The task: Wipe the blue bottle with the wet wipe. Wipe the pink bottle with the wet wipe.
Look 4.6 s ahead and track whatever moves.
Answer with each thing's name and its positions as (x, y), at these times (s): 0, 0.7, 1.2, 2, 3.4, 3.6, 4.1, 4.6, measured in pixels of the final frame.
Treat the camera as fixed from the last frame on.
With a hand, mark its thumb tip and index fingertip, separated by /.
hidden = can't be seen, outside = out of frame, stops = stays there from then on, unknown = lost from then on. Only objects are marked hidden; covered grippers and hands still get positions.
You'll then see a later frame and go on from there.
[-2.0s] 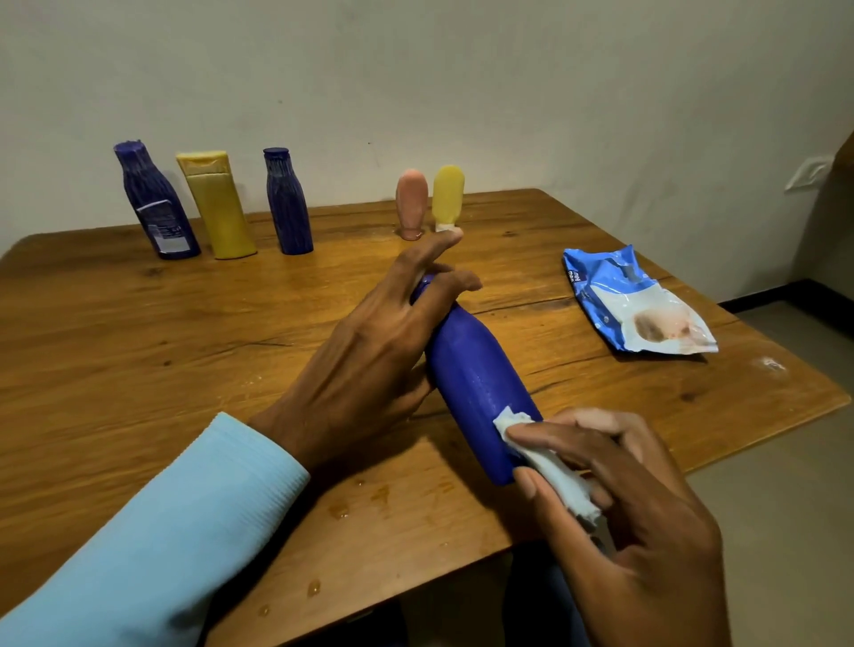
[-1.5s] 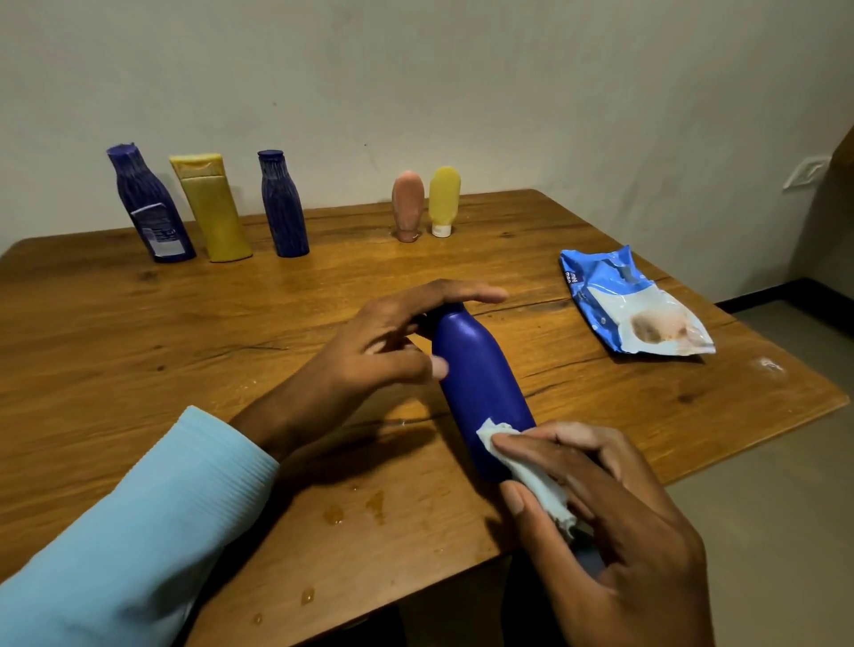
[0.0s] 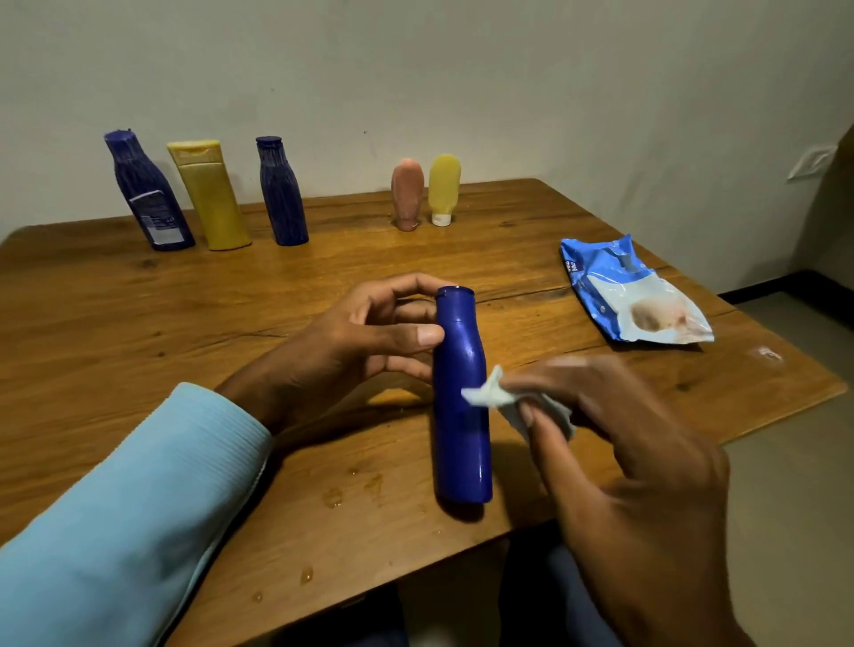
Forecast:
plain dark blue bottle: (460, 394) (443, 417) (444, 417) (462, 382) (382, 247) stops
crumpled white wet wipe: (510, 399) (463, 506) (466, 363) (525, 461) (529, 379) stops
left hand: (436, 338)/(459, 299) (400, 356)/(445, 327) (393, 359)/(439, 328) (408, 327)/(434, 306) (381, 213)/(378, 196) (395, 215)/(382, 200) (382, 190)/(368, 173) (439, 154)/(434, 138)
right hand: (527, 406)/(517, 373) (467, 544)/(435, 538) (481, 374)/(462, 340) (551, 477)/(530, 449) (535, 364)/(530, 347) (533, 364)/(528, 348) (532, 366)/(528, 350) (528, 376)/(528, 362)

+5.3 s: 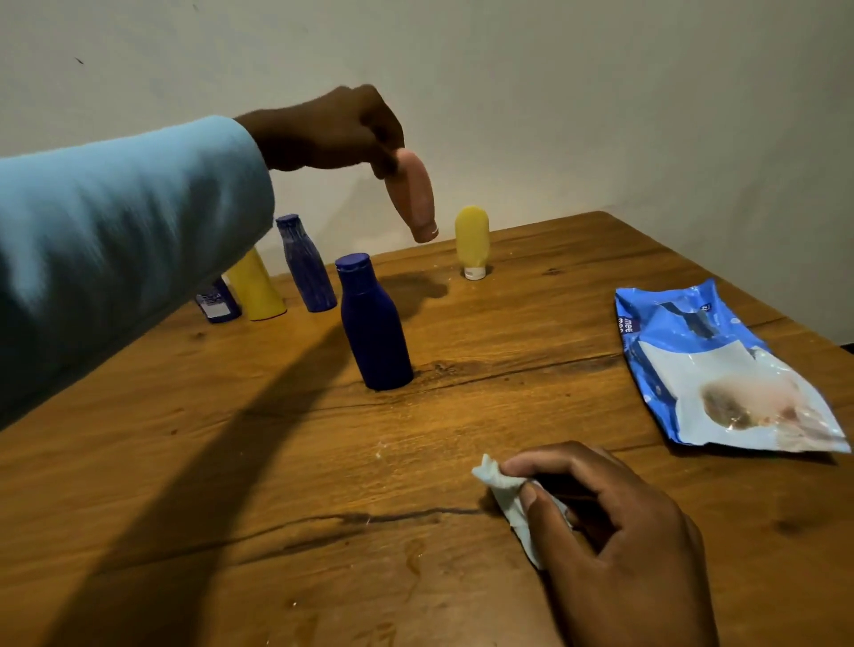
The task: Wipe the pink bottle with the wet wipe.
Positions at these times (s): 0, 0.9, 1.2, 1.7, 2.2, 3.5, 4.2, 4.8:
small pink squeeze bottle: (412, 195) (415, 496) (421, 498) (427, 512) (430, 518) (459, 516) (478, 518) (472, 501)
crumpled white wet wipe: (510, 503) (515, 503) (428, 503) (419, 587) (442, 494) (501, 472) (438, 619) (438, 565)
left hand: (389, 161)/(390, 167) (392, 445)/(408, 459) (399, 450)/(416, 451) (412, 613)/(439, 452) (409, 596)/(447, 455) (423, 598)/(440, 432) (384, 544)/(423, 456) (379, 570)/(417, 487)
right hand: (519, 499)/(498, 488) (527, 469)/(517, 440) (449, 509)/(431, 476) (443, 621)/(415, 583) (458, 520)/(434, 489) (520, 486)/(500, 443) outside/(432, 604) (446, 611)/(442, 537)

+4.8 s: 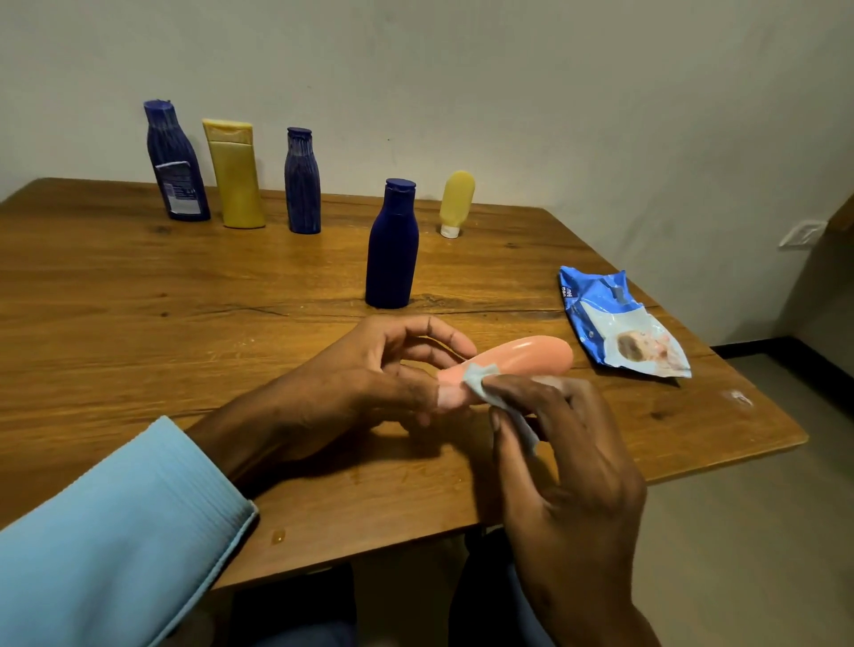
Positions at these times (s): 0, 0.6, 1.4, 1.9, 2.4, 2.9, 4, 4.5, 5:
small pink squeeze bottle: (508, 365) (492, 369) (515, 370) (519, 362) stops
crumpled white wet wipe: (496, 395) (530, 385) (531, 383) (503, 401) (498, 384) (597, 393) (508, 402) (565, 417) (565, 419)
left hand: (455, 397)/(465, 357) (466, 392)/(466, 335) (472, 393)/(475, 347) (472, 392)/(473, 323) (469, 394)/(484, 346) (476, 387)/(481, 347) (461, 399)/(469, 362) (480, 385)/(482, 345) (474, 379)/(470, 330)
right hand: (500, 422)/(501, 378) (516, 398)/(532, 356) (527, 404)/(541, 365) (504, 426)/(515, 391) (494, 416)/(505, 378) (601, 374)/(606, 357) (511, 414)/(519, 386) (591, 404)/(596, 383) (589, 408)/(593, 384)

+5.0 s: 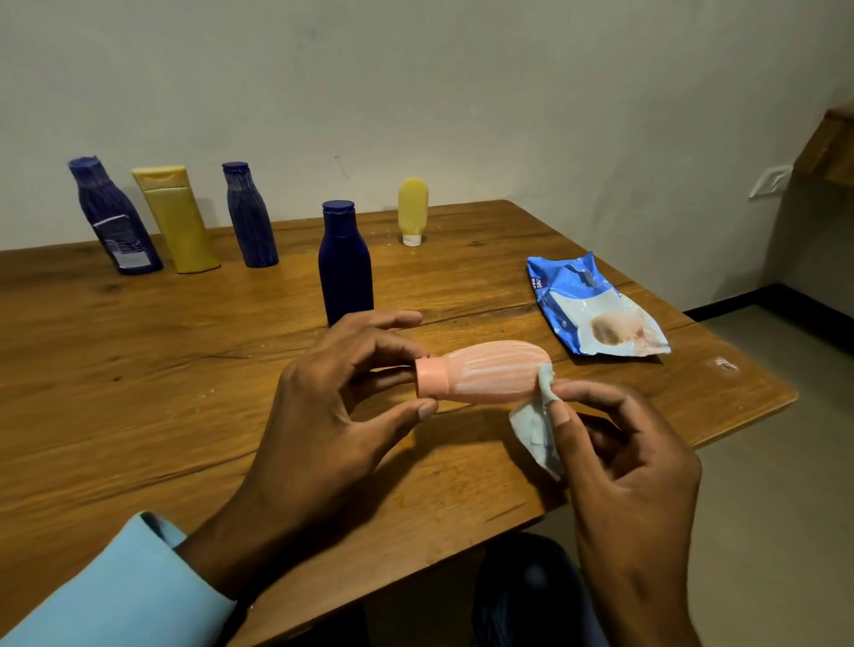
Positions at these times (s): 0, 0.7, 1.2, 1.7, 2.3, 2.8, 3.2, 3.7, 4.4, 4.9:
small pink squeeze bottle: (483, 372) (472, 362) (470, 362) (476, 362) (475, 359) (457, 388) (458, 394) (451, 389) (454, 389) (444, 402)
crumpled white wet wipe: (536, 426) (539, 400) (496, 403) (462, 419) (469, 412) (526, 390) (537, 398) (417, 420) (421, 415) (487, 409)
left hand: (435, 400)/(425, 349) (423, 388)/(412, 351) (429, 403)/(412, 356) (431, 403)/(415, 357) (429, 408)/(419, 361) (425, 409)/(409, 375) (422, 420)/(414, 376) (419, 432)/(409, 395) (422, 438)/(411, 394) (425, 440)/(411, 393)
right hand: (560, 410)/(559, 385) (539, 399)/(544, 359) (503, 416)/(505, 375) (453, 428)/(454, 384) (454, 420)/(457, 383) (548, 371)/(547, 354) (530, 407)/(536, 378) (423, 438)/(419, 417) (430, 427)/(429, 411) (474, 407)/(476, 393)

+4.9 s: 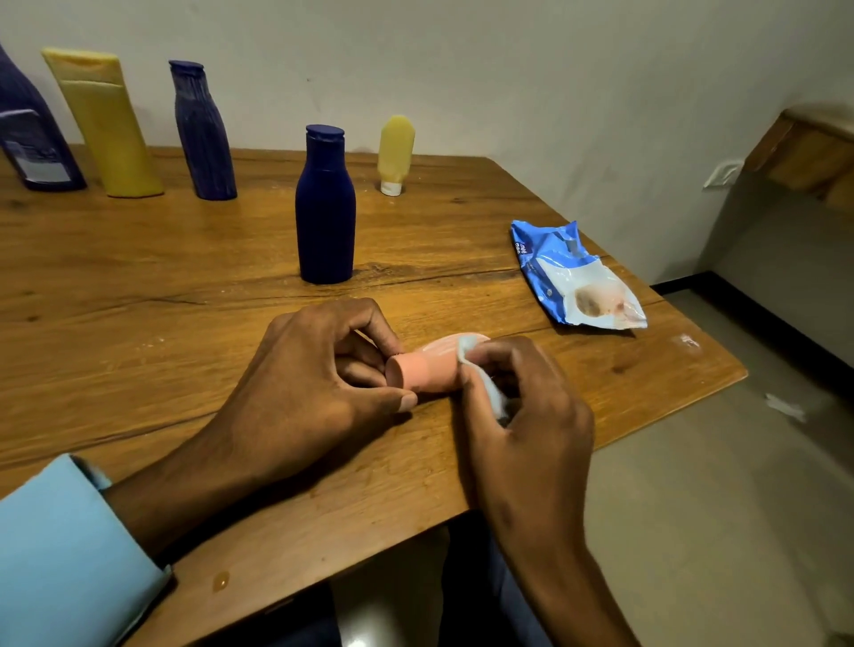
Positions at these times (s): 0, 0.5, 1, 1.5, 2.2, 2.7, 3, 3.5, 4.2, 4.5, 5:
small pink squeeze bottle: (438, 365) (444, 366) (434, 366) (424, 375) (435, 372) (436, 377) (443, 368) (438, 371) (447, 380) stops
crumpled white wet wipe: (482, 375) (521, 373) (468, 373) (455, 364) (501, 384) (496, 406) (493, 410) (418, 324) (410, 345) (436, 333) (541, 393)
left hand: (415, 404)/(403, 355) (416, 405)/(405, 353) (416, 407)/(404, 358) (413, 406)/(405, 361) (388, 383)/(415, 342) (394, 388)/(412, 336) (424, 390)/(429, 341) (429, 375)/(431, 328) (433, 371)/(438, 322) (437, 380)/(440, 329) (406, 386)/(433, 341)
right hand: (468, 372)/(472, 357) (527, 355)/(530, 343) (467, 370)/(473, 352) (451, 373)/(451, 351) (500, 378)/(496, 361) (497, 424)/(491, 395) (492, 419)/(488, 380) (458, 365)/(420, 324) (455, 362)/(423, 343) (486, 346)/(441, 325) (559, 390)/(536, 365)

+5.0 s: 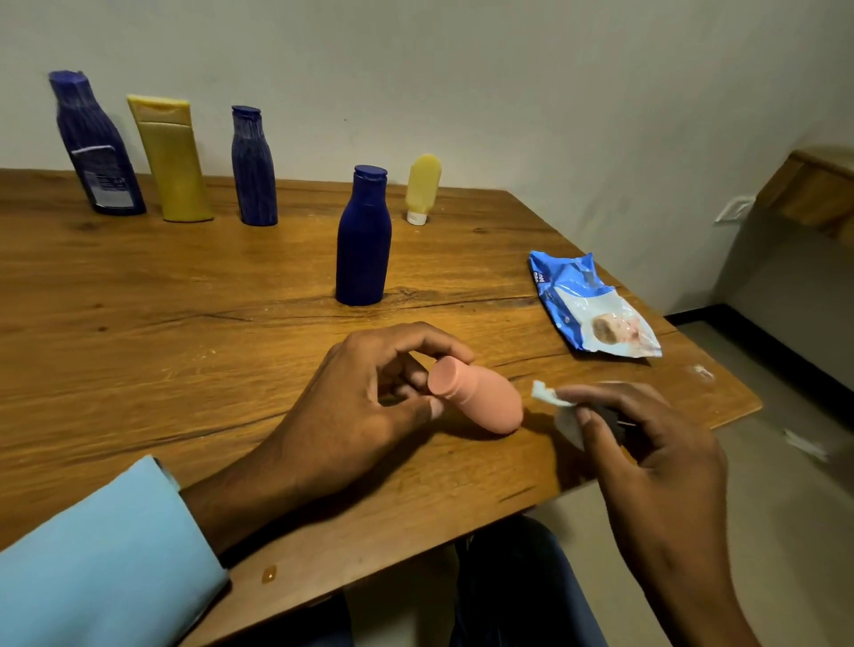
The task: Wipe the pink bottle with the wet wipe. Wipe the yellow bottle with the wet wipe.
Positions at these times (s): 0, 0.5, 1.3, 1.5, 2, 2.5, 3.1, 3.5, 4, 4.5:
small pink squeeze bottle: (478, 394) (455, 400) (502, 384) (501, 389) (518, 363) (490, 318) (424, 254) (415, 261) stops
crumpled white wet wipe: (564, 414) (495, 405) (582, 394) (570, 402) (543, 432) (546, 327) (465, 249) (457, 258) (492, 245) (501, 260)
left hand: (438, 402)/(466, 361) (466, 410)/(471, 377) (454, 418)/(445, 370) (441, 410)/(448, 379) (463, 403)/(446, 357) (490, 360)/(489, 306) (437, 223)/(446, 208) (421, 232)/(430, 216) (456, 63)/(443, 45) (409, 165)/(413, 141)
right hand: (581, 412)/(560, 387) (492, 419)/(487, 375) (599, 396)/(596, 357) (586, 407)/(580, 371) (551, 418)/(546, 376) (497, 338)/(497, 306) (435, 257)/(434, 237) (432, 261)/(429, 243) (505, 221)/(490, 225) (483, 246)/(477, 234)

